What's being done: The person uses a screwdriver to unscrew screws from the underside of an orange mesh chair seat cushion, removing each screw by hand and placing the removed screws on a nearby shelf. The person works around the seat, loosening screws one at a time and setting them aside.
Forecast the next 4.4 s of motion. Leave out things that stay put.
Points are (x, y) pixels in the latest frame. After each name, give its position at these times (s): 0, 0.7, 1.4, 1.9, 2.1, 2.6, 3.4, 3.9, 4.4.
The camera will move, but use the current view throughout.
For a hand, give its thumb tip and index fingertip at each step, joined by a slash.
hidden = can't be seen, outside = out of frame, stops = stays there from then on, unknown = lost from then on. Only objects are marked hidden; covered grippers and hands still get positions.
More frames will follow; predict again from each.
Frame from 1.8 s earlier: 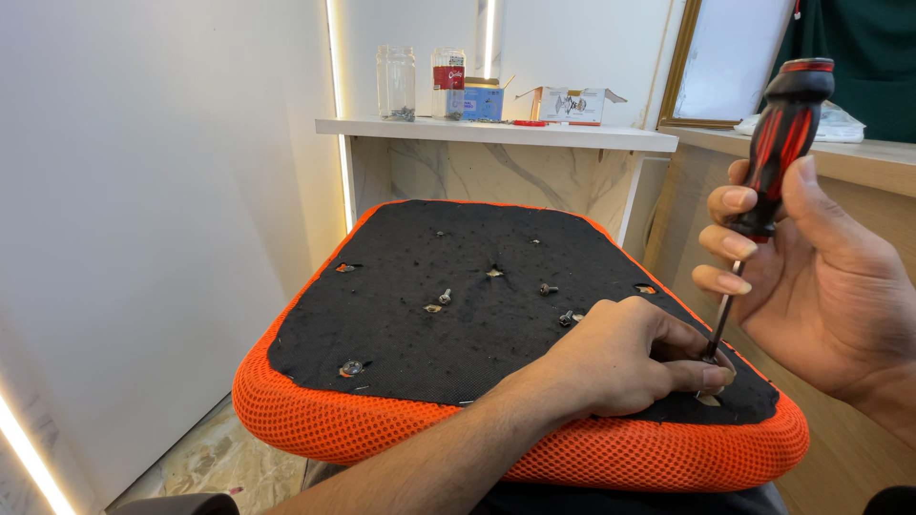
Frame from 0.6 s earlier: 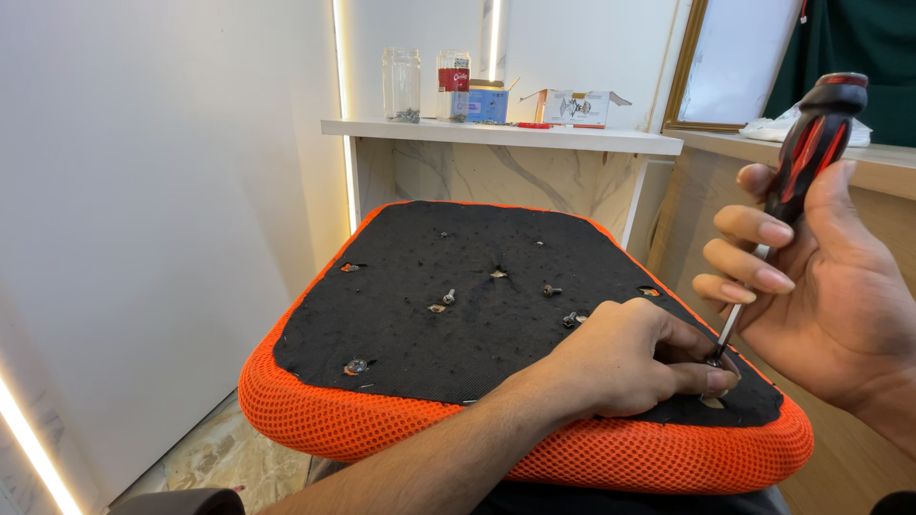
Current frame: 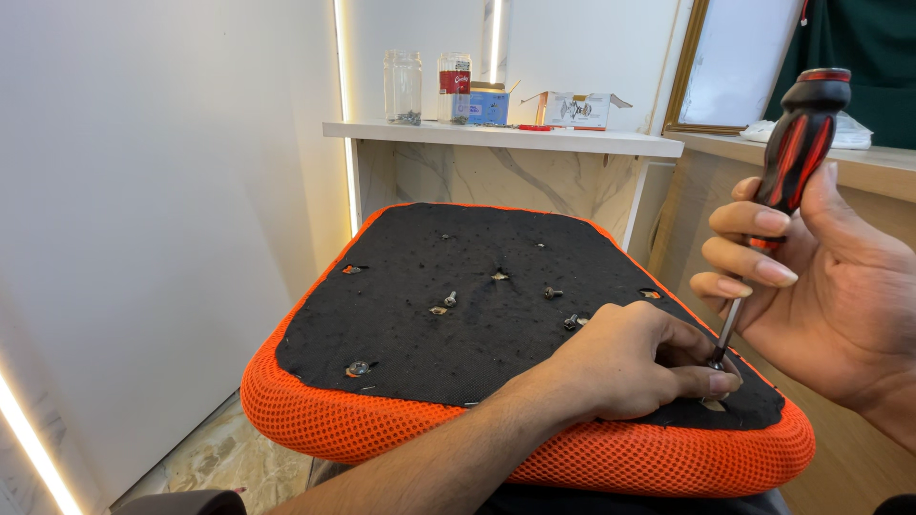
red and black screwdriver: (773, 212) (771, 213) (784, 214) (785, 211) (796, 208) (779, 214) (765, 212) (766, 218) (785, 231)
long black screw: (714, 366) (714, 366) (704, 366) (706, 366) (706, 364) (716, 365) (735, 363) (758, 368) (718, 361)
right hand: (839, 153)/(758, 193) (807, 165)/(754, 199) (824, 149)/(775, 195) (862, 155)/(768, 200) (814, 142)/(785, 195) (853, 154)/(759, 201) (800, 141)/(732, 198) (841, 149)/(746, 200) (847, 178)/(790, 194)

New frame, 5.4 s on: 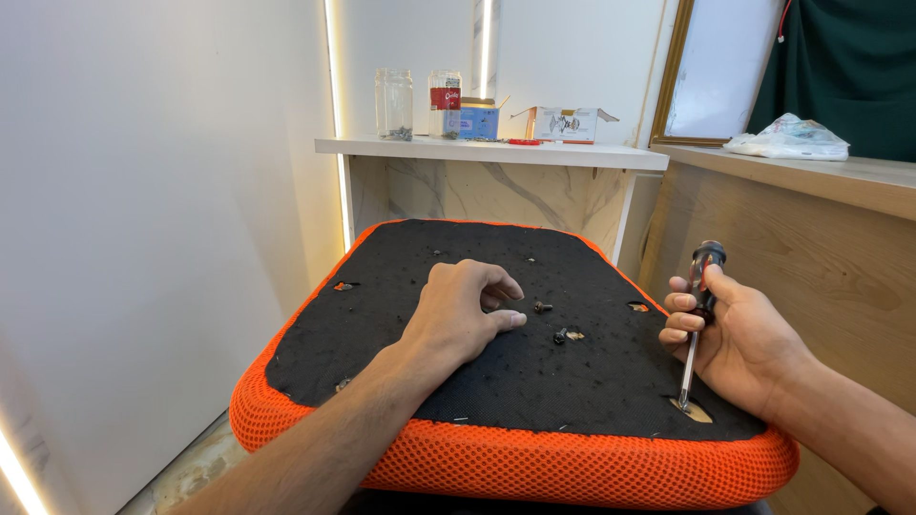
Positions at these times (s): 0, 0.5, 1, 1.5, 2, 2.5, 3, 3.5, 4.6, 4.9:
red and black screwdriver: (697, 318) (695, 318) (713, 318) (726, 308) (722, 280) (560, 249) (524, 256) (538, 268) (485, 256) (455, 252)
orange mesh seat cushion with black underside: (491, 343) (489, 344) (510, 345) (534, 347) (545, 347) (562, 347) (576, 348) stops
long black screw: (570, 326) (512, 307) stops
dark screw with metal washer: (343, 383) (343, 383) (343, 383) (343, 383) (343, 383) (343, 383) (343, 383) (343, 383) (418, 384) hidden
left hand: (519, 318)/(515, 295) (410, 295)/(367, 270) (411, 295)/(348, 290) (428, 301)/(369, 293) (427, 300)/(379, 284) (441, 322)/(398, 295) (458, 398)/(479, 377) (434, 383)/(463, 373) (453, 392)/(458, 384) (458, 395)/(446, 387)
right hand: (719, 264)/(681, 284) (709, 265)/(675, 286) (719, 266)/(688, 290) (732, 266)/(695, 276) (739, 235)/(701, 243) (575, 200)/(544, 212) (548, 211)/(511, 214) (590, 200)/(535, 231) (525, 189)/(467, 231) (462, 139)/(438, 185)

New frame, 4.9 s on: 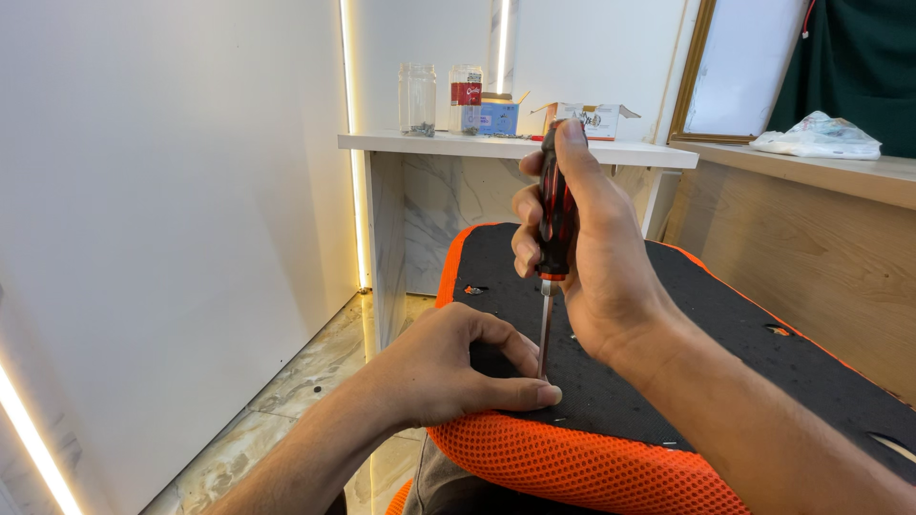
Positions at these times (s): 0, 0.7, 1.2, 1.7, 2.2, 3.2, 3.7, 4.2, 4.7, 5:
red and black screwdriver: (554, 250) (552, 246) (535, 241) (539, 246) (555, 252) (589, 254) (593, 256) (604, 259) stops
left hand: (550, 401)/(526, 391) (546, 403)/(522, 396) (542, 395)/(528, 395) (554, 403)/(536, 399) (564, 408)/(542, 404) (548, 409)/(553, 391) stops
right hand: (578, 128)/(530, 178) (600, 113)/(534, 197) (563, 121)/(508, 195) (570, 124)/(508, 190) (609, 127)/(528, 185) (655, 148)/(563, 182) (662, 147)/(571, 188) (682, 165)/(594, 199) (696, 143)/(610, 185) (695, 145)/(603, 186)

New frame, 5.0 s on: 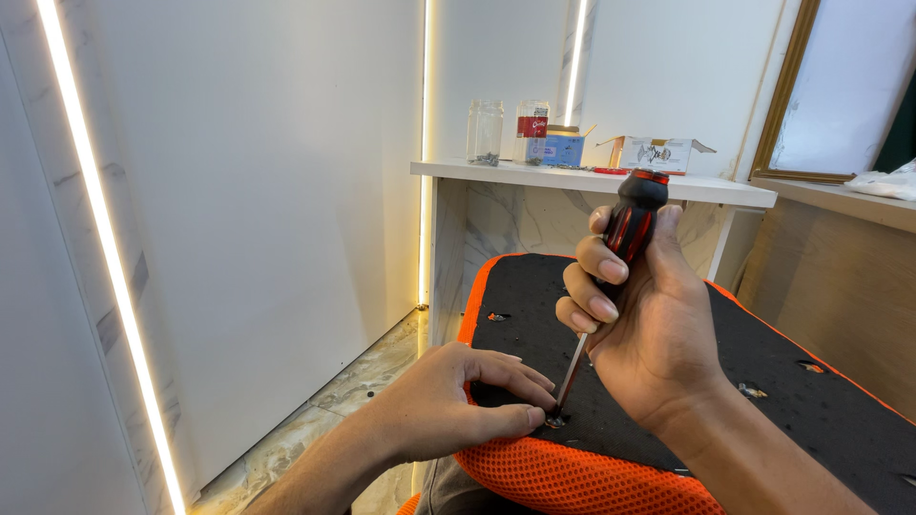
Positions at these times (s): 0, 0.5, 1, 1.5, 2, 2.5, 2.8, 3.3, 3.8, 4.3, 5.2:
red and black screwdriver: (604, 289) (609, 288) (614, 280) (622, 284) (619, 286) (624, 287) stops
left hand: (534, 420)/(549, 409) (523, 411)/(539, 363) (520, 394)/(537, 368) (522, 391)/(539, 376) stops
right hand: (685, 193)/(600, 225) (699, 204)/(606, 232) (698, 199)/(609, 217) (714, 200)/(624, 225) (698, 185)/(619, 219) (716, 207)/(637, 234) (722, 192)/(628, 226) (707, 201)/(630, 230) (723, 198)/(643, 225) (721, 205)/(637, 232) (711, 190)/(628, 217)

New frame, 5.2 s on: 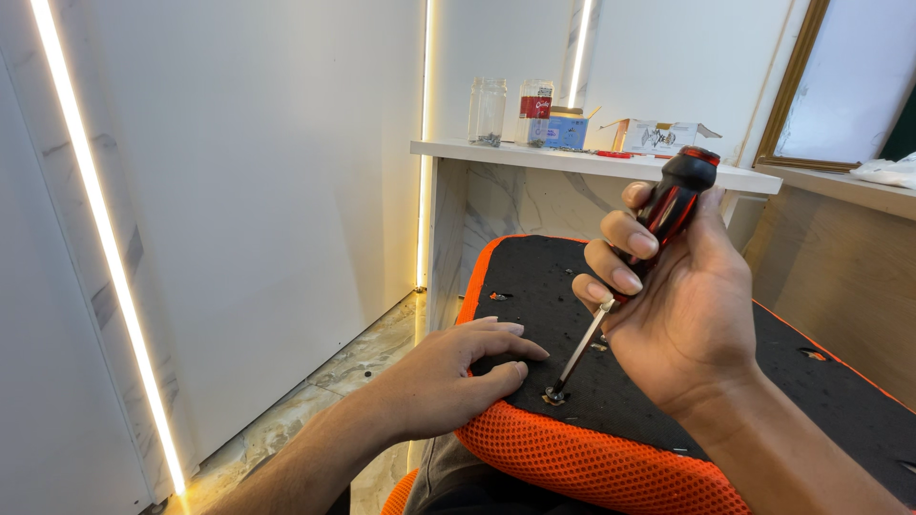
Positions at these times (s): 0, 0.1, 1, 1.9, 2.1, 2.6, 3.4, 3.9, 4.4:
left hand: (519, 372)/(535, 363) (519, 372)/(536, 365) (519, 371)/(538, 363) (522, 371)/(538, 362) (520, 372)/(539, 363) (523, 371)/(539, 361) (520, 370)/(540, 362) (548, 393)/(563, 381) (551, 390)/(562, 375)
right hand: (722, 169)/(636, 196) (733, 188)/(641, 218) (707, 170)/(621, 201) (729, 173)/(656, 219) (716, 177)/(641, 201) (735, 188)/(660, 223) (741, 178)/(656, 203) (733, 169)/(648, 191) (743, 176)/(667, 214)

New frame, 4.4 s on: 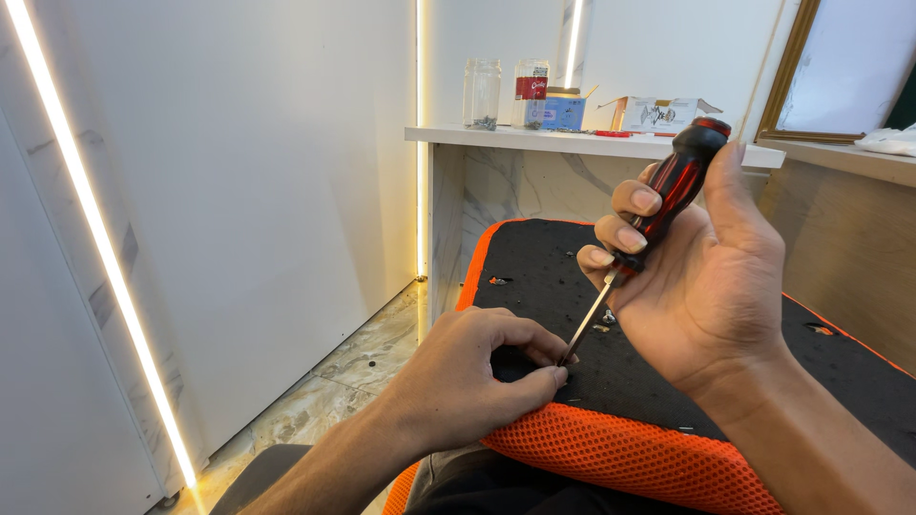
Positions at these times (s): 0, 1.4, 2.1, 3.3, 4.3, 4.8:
left hand: (556, 378)/(567, 363) (526, 381)/(560, 352) (525, 382)/(559, 352) (525, 378)/(556, 341) (519, 374)/(560, 350) (522, 366)/(564, 323)
right hand: (750, 150)/(671, 193) (757, 158)/(668, 195) (763, 160)/(679, 193) (745, 145)/(664, 176) (727, 136)/(660, 173) (782, 158)/(682, 188)

